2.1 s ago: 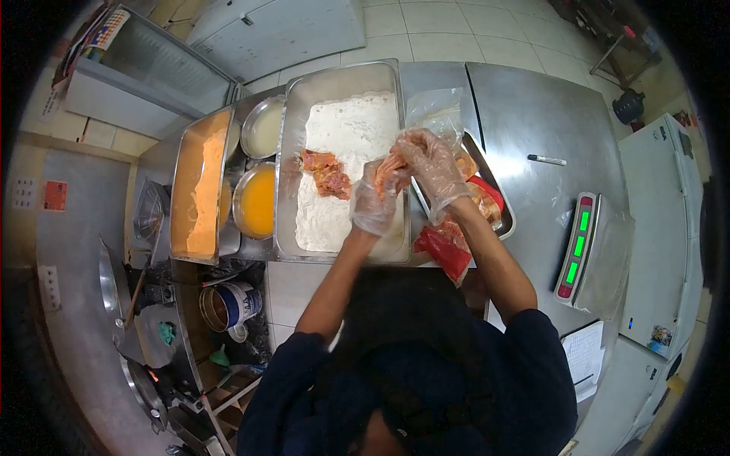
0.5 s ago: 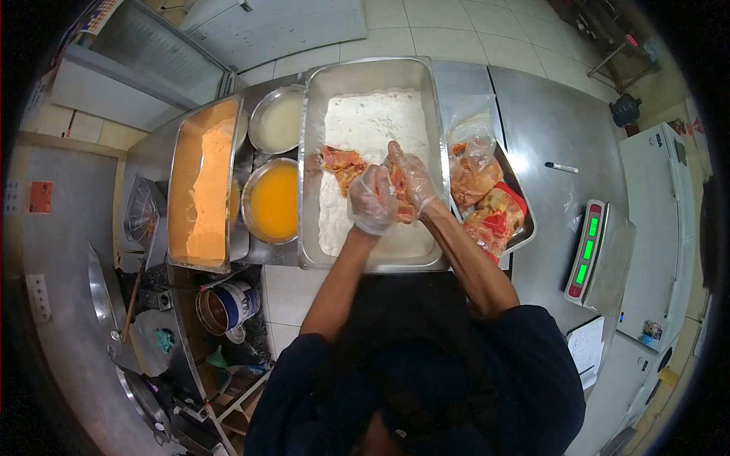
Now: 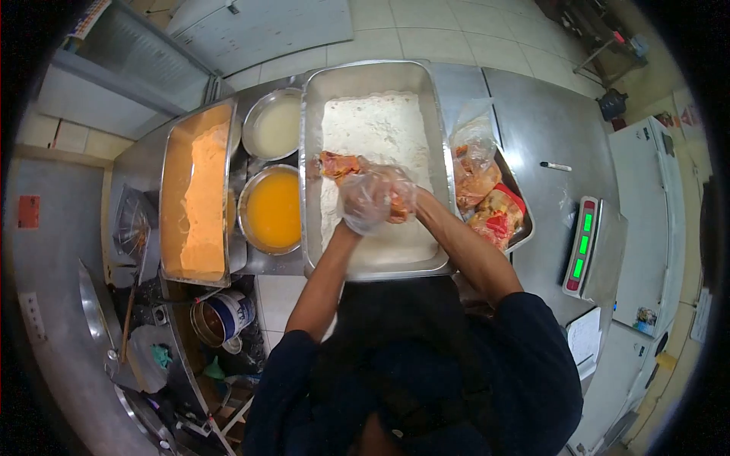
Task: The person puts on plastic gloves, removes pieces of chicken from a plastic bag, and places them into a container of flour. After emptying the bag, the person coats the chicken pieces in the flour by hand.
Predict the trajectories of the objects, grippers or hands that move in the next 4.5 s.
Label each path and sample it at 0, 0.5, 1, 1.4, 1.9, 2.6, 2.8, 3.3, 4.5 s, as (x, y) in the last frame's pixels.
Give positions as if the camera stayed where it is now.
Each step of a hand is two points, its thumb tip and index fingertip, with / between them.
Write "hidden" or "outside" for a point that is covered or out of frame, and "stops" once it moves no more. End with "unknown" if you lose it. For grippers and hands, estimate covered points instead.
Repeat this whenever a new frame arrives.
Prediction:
clear plastic bag: (476, 165) (475, 168) (474, 168) (492, 161) (492, 163) (492, 163) (492, 163) (492, 163) (487, 171)
raw chicken piece: (396, 201) (378, 166) stops
raw chicken piece: hidden hidden hidden (486, 153) (409, 181) (388, 176) (387, 173) (380, 200) (354, 149)
left hand: (389, 183)/(383, 180) (342, 163)/(331, 153) (393, 187)/(384, 178) (424, 185)/(421, 174) (411, 181)/(395, 159) (400, 184)/(380, 166) (399, 188)/(382, 174) (384, 193)/(394, 198) (418, 189)/(413, 177)
right hand: (368, 154)/(370, 175) (475, 166)/(473, 154) (468, 160)/(469, 153) (497, 155)/(495, 148) (444, 190)/(442, 174) (424, 182)/(418, 172) (423, 172)/(426, 162) (404, 184)/(397, 169) (495, 146)/(492, 138)

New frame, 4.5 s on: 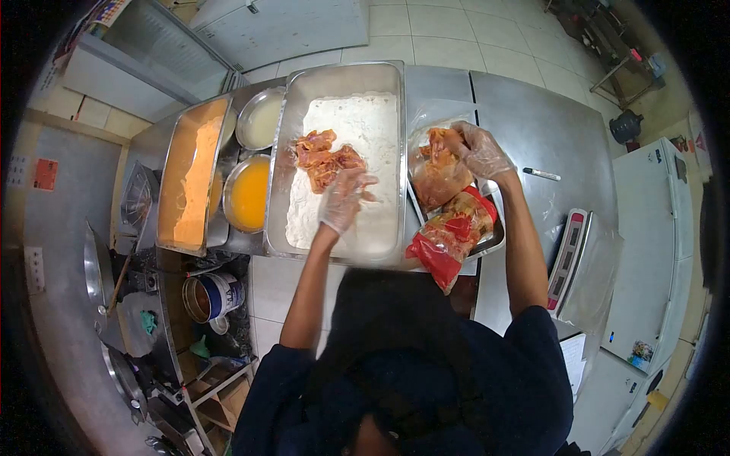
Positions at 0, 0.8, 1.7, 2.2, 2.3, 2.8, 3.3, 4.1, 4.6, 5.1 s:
raw chicken piece: (441, 145) (344, 174) (326, 183) stops
raw chicken piece: hidden hidden hidden (445, 157) (445, 157) (369, 172) (351, 177) (367, 210) (309, 209) (309, 209)
left hand: (362, 180)/(362, 169) (356, 160)/(348, 164) (303, 165)/(293, 158) (319, 180)/(314, 165) (355, 182)/(352, 162) (356, 161)/(358, 161) (343, 165)/(338, 161) (341, 185)/(344, 185) (284, 169)/(274, 167) (313, 178)/(305, 171)
right hand: (452, 141)/(451, 134) (353, 167)/(353, 152) (428, 164)/(426, 155) (440, 140)/(440, 142) (450, 136)/(446, 137) (399, 139)/(401, 127) (360, 171)/(356, 172) (343, 159)/(339, 180) (428, 161)/(433, 155) (432, 170)/(430, 158)

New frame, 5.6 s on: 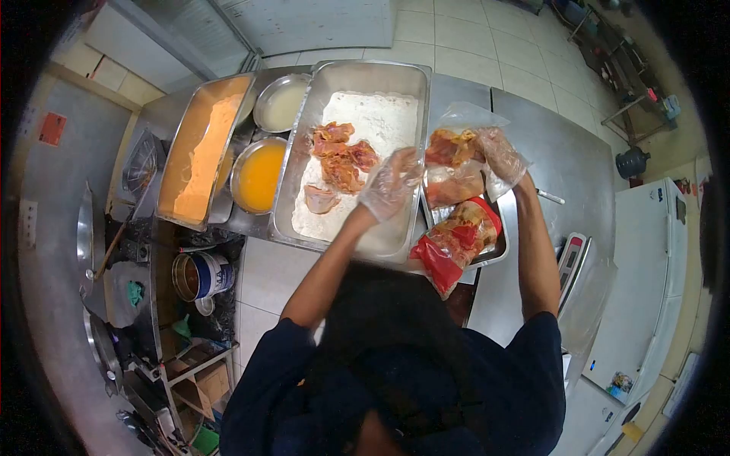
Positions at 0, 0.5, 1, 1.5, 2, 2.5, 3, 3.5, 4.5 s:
clear plastic bag: (456, 169) (452, 154) (452, 154) (452, 154) (452, 154) (464, 171) (466, 175) (481, 172) (492, 175)
raw chicken piece: (452, 147) (386, 160) (365, 162) (376, 191) (356, 192) (332, 157) stops
left hand: (417, 167)/(415, 150) (365, 142)/(367, 141) (361, 161)/(356, 151) (360, 165)/(354, 166) (346, 161)/(345, 158) (317, 129)/(310, 124) (310, 148)/(309, 141) (393, 163)/(395, 155) (466, 197)/(461, 163)
right hand: (469, 134)/(464, 146) (402, 169)/(397, 171) (365, 140)/(357, 159) (369, 145)/(357, 160) (344, 139)/(340, 150) (447, 170)/(449, 167) (455, 180)/(455, 171) (483, 169)/(484, 161) (489, 162)/(484, 160)

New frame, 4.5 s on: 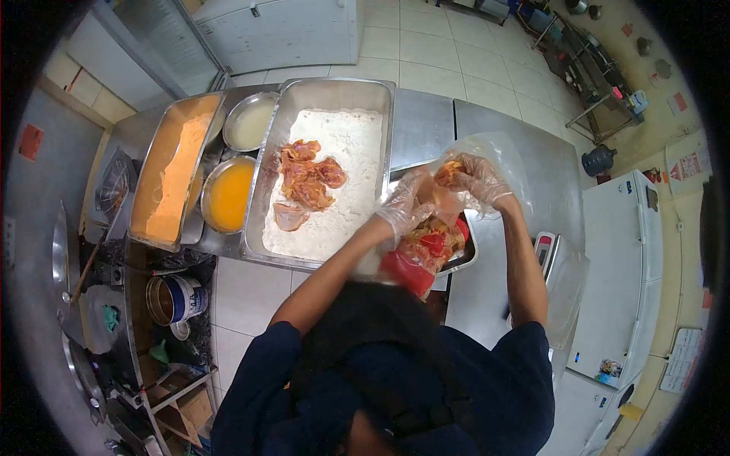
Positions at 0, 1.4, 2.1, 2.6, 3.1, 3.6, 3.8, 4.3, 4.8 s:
clear plastic bag: (456, 182) (432, 180) (448, 192) (440, 187) (455, 183) (421, 172) (430, 163) stops
raw chicken piece: (449, 173) (318, 173) (330, 197) stops
raw chicken piece: hidden hidden hidden (435, 175) (442, 180) (430, 157) (360, 152) (322, 184) (321, 201)
left hand: (432, 205)/(426, 173) (295, 131)/(296, 144) (282, 165)/(279, 159) (408, 183)/(411, 159) (412, 182)/(409, 175) (386, 141)/(386, 136) (350, 133)/(339, 137) (306, 173)/(299, 167) (308, 177)/(307, 173)
right hand: (453, 171)/(448, 168) (405, 134)/(405, 144) (435, 189)/(438, 183) (412, 177)/(414, 159) (439, 183)/(441, 171) (422, 148)/(421, 144) (350, 150)/(351, 139) (311, 145)/(305, 157) (315, 168)/(318, 177)

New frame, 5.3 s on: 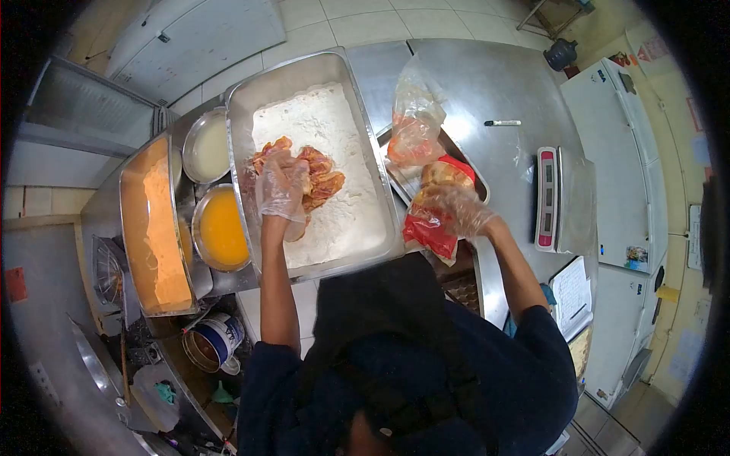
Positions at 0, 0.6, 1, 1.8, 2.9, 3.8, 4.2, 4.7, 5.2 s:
red printed plastic bag: (439, 207) (448, 196) (457, 190) (454, 162) (455, 178) (445, 169) (448, 168) (460, 162) (446, 160)
left hand: (305, 159)/(291, 150) (406, 202)/(398, 181) (440, 186)/(449, 165) (473, 151)/(456, 127) (467, 164)/(460, 144) (465, 174)/(455, 167) (468, 176)/(458, 165) (474, 161)/(459, 168) (455, 184)/(456, 167)
right hand: (442, 224)/(432, 199) (440, 212)/(439, 200) (467, 169)/(461, 169) (475, 150)/(467, 149) (452, 179)/(454, 166) (461, 156)/(460, 142) (458, 166)/(464, 143) (470, 133)/(481, 126) (458, 122)/(471, 117)

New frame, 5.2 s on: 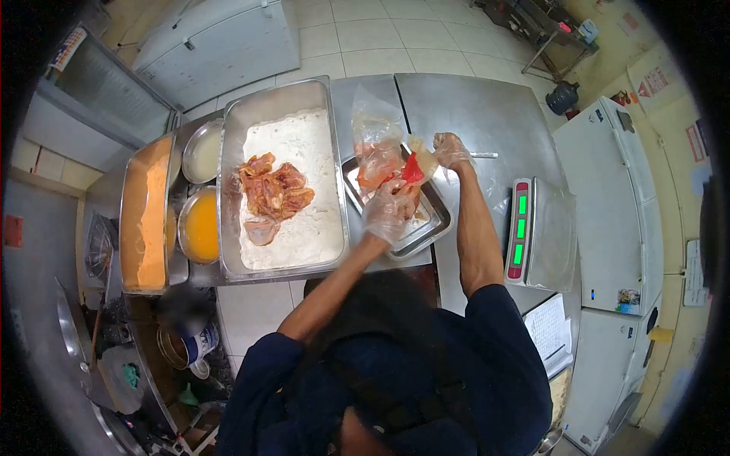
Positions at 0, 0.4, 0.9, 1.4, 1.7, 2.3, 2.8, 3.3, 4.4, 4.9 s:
red printed plastic bag: (405, 182) (390, 175) (392, 184) (403, 191) (401, 184) (386, 178) (375, 186) (379, 190) (378, 183) (390, 176)
bunch of raw chicken pieces: hidden hidden hidden hidden hidden (403, 182) (389, 145) (306, 164) (298, 187) (298, 187)
left hand: (408, 203)/(409, 187) (386, 197)/(379, 169) (407, 225)/(383, 182) (412, 225)/(399, 192) (410, 222)/(389, 177) (407, 209)/(380, 170) (388, 185)/(387, 166) (396, 200)/(392, 188) (390, 194)/(375, 175) (405, 211)/(379, 176)
right hand: (424, 148)/(439, 145) (405, 176)/(413, 166) (404, 204)/(395, 191) (397, 217)/(389, 206) (400, 211)/(385, 199) (405, 180)/(395, 168) (378, 147)/(374, 125) (283, 163)/(286, 158) (394, 175)/(386, 172) (398, 207)/(393, 196)

